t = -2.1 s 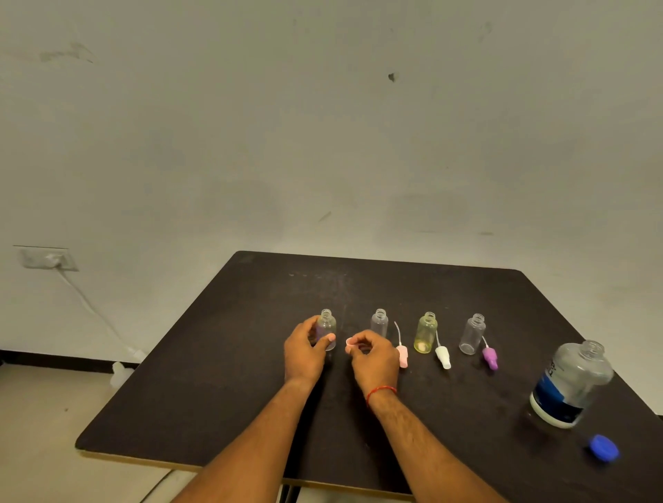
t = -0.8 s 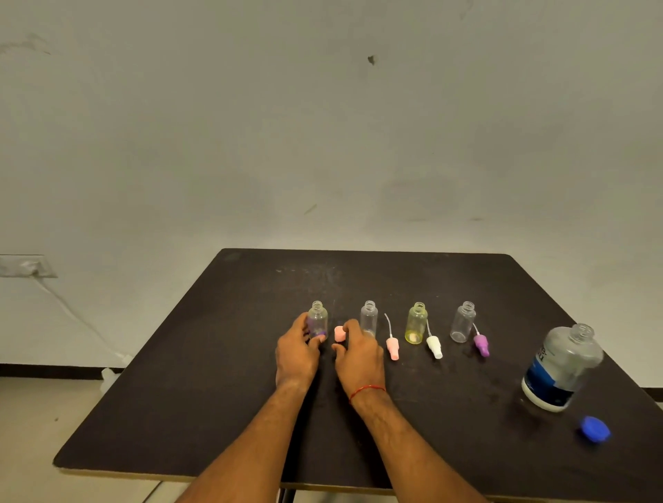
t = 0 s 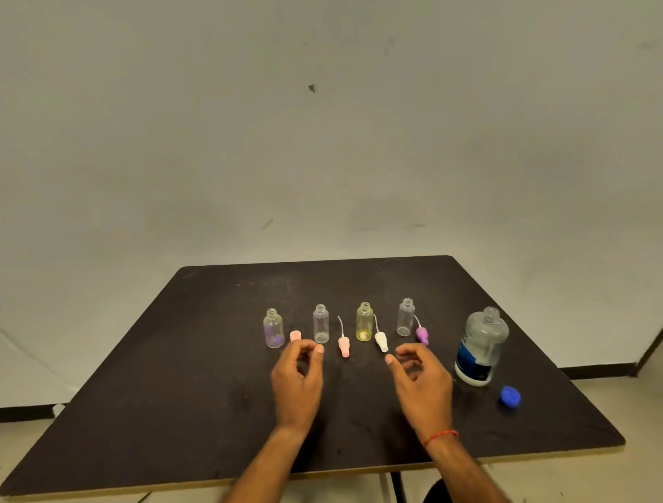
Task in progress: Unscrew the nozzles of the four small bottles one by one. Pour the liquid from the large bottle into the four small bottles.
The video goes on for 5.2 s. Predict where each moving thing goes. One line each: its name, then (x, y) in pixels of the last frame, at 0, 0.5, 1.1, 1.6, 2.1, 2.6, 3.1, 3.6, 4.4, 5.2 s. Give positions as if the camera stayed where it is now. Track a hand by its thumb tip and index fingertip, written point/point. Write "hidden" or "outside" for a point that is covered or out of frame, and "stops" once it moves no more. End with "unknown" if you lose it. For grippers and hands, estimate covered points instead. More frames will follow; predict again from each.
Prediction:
small clear bottle: (405, 317) (405, 317) (406, 312) (424, 314) (416, 318) (415, 323) (416, 324) (418, 323) stops
large clear bottle with blue label: (481, 347) (481, 347) (482, 344) (475, 330) (462, 319) (469, 317) (473, 314) (474, 311) stops
left hand: (319, 348)/(320, 350) (414, 341)/(408, 329) (414, 315)/(400, 303) (435, 315)/(426, 302) (428, 321)/(418, 300) (431, 328)/(424, 308) (433, 329)/(420, 305) stops
right hand: (386, 358)/(394, 351) (475, 352)/(502, 346) (462, 351)/(494, 327) (458, 342)/(483, 310) (458, 343)/(468, 293) (469, 342)/(471, 289) (473, 338)/(471, 283) (479, 339)/(471, 283) (481, 336)/(472, 282) (481, 332)/(473, 280)

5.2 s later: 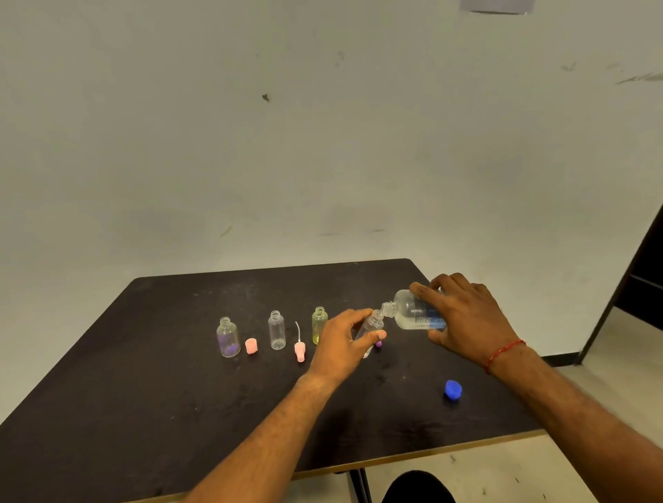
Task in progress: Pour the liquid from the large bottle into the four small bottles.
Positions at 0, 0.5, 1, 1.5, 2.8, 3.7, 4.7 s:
large clear bottle with blue label: (420, 310) (419, 319) (430, 337) (426, 339) (404, 335) (365, 314) (364, 306)
left hand: (381, 331)/(370, 307) (386, 328)/(377, 305) (371, 324)/(365, 314) (367, 321)/(359, 311) (328, 325)/(319, 317) (326, 324)/(320, 301) (328, 332)/(321, 307)
right hand: (422, 330)/(414, 281) (415, 337)/(420, 294) (413, 349)/(435, 316) (409, 349)/(432, 318) (387, 347)/(409, 312) (359, 334)/(368, 288) (367, 324)/(357, 277)

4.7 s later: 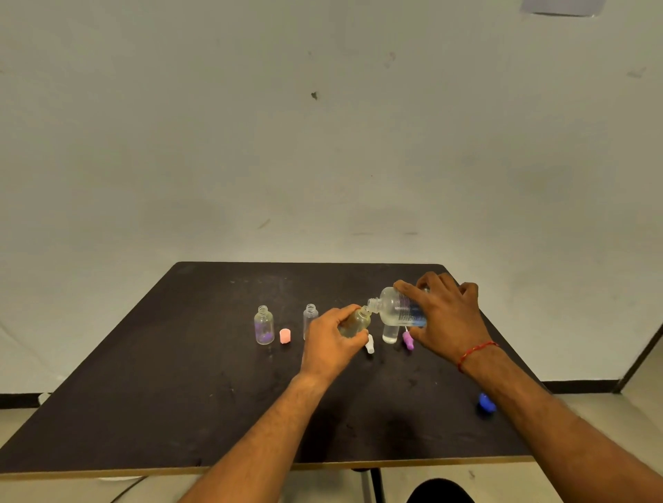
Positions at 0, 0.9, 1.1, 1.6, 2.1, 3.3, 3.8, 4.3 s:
large clear bottle with blue label: (404, 307) (403, 303) (404, 303) (403, 304) (405, 306) (437, 333) (436, 331) (428, 331)
left hand: (366, 329)/(359, 304) (367, 327)/(359, 302) (367, 327)/(361, 303) (367, 330)/(363, 306) (369, 331)/(361, 305) (355, 326)/(350, 314) (354, 324)/(346, 311) (345, 321)/(335, 311)
right hand: (405, 326)/(399, 278) (409, 326)/(399, 280) (409, 325)/(399, 280) (411, 324)/(400, 279) (410, 323)/(400, 278) (421, 339)/(443, 307) (420, 337)/(442, 307) (410, 337)/(433, 305)

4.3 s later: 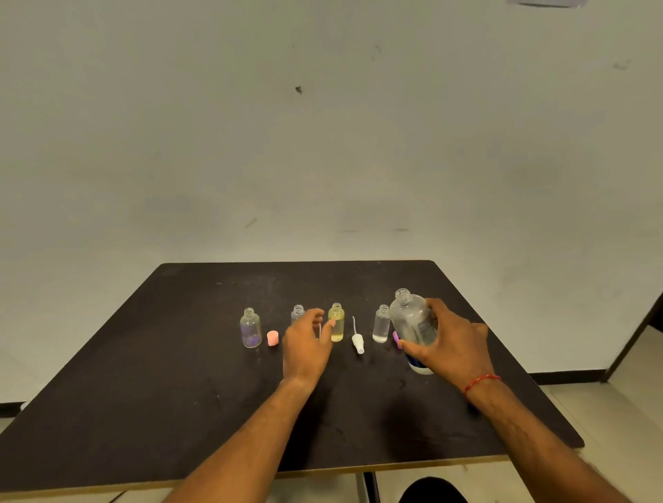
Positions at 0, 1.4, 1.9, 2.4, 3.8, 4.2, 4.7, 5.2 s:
large clear bottle with blue label: (414, 330) (351, 316) (352, 312) (351, 308) (348, 308) (348, 306) (348, 307) (353, 311)
left hand: (331, 321)/(321, 311) (309, 328)/(310, 315) (310, 330)/(311, 318) (308, 330)/(309, 317) (309, 335)/(308, 318) (307, 335)/(309, 326) (307, 335)/(309, 327) (311, 329)/(310, 310)
right hand: (396, 336)/(419, 303) (345, 334)/(352, 288) (349, 330)/(349, 281) (350, 327)/(342, 276) (350, 326)/(334, 276) (351, 324)/(335, 274) (351, 322)/(335, 274) (350, 330)/(353, 290)

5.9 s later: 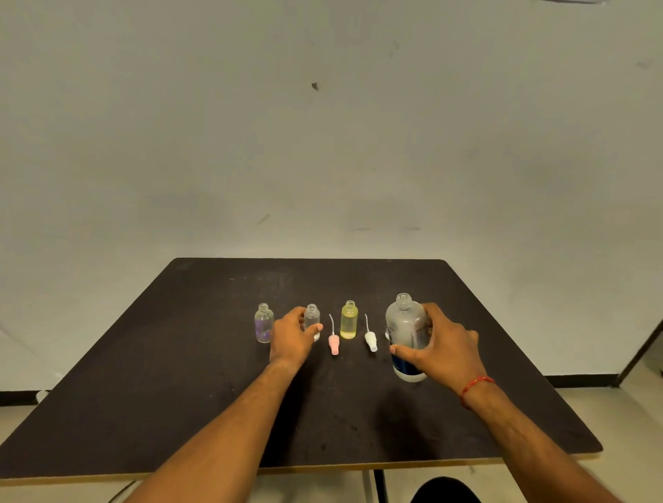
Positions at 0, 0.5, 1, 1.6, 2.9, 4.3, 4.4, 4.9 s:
small purple-tinted bottle: (264, 324) (264, 324) (264, 324) (265, 322) (267, 332) (267, 340) stops
large clear bottle with blue label: (407, 337) (404, 338) (395, 337) (373, 344) (324, 323) (321, 313) stops
left hand: (320, 325)/(311, 316) (318, 325)/(308, 313) (313, 320)/(297, 304) (277, 328)/(252, 313) (283, 338)/(272, 312) (282, 347)/(272, 317) stops
right hand: (390, 345)/(413, 312) (387, 347)/(411, 313) (376, 346)/(400, 310) (354, 352)/(381, 311) (321, 342)/(322, 292) (326, 327)/(304, 279) stops

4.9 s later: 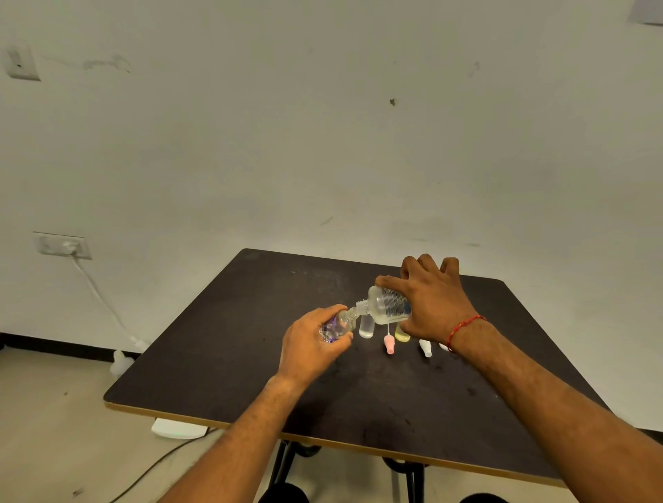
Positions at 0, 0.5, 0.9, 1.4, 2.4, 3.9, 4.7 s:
small purple-tinted bottle: (339, 325) (339, 325) (340, 326) (342, 327) (322, 316) (331, 313) (331, 313)
large clear bottle with blue label: (391, 304) (390, 303) (391, 304) (394, 309) (428, 342) (499, 361) (527, 366)
left hand: (352, 333)/(345, 306) (353, 334)/(346, 306) (354, 335)/(346, 308) (355, 337)/(348, 308) (331, 320)/(322, 304) (384, 339)/(381, 329) (427, 362)/(425, 352)
right hand: (398, 320)/(377, 273) (399, 319)/(374, 274) (399, 319)/(375, 275) (395, 325)/(383, 281) (410, 350)/(433, 316) (480, 368)/(507, 342) (507, 367)/(538, 347)

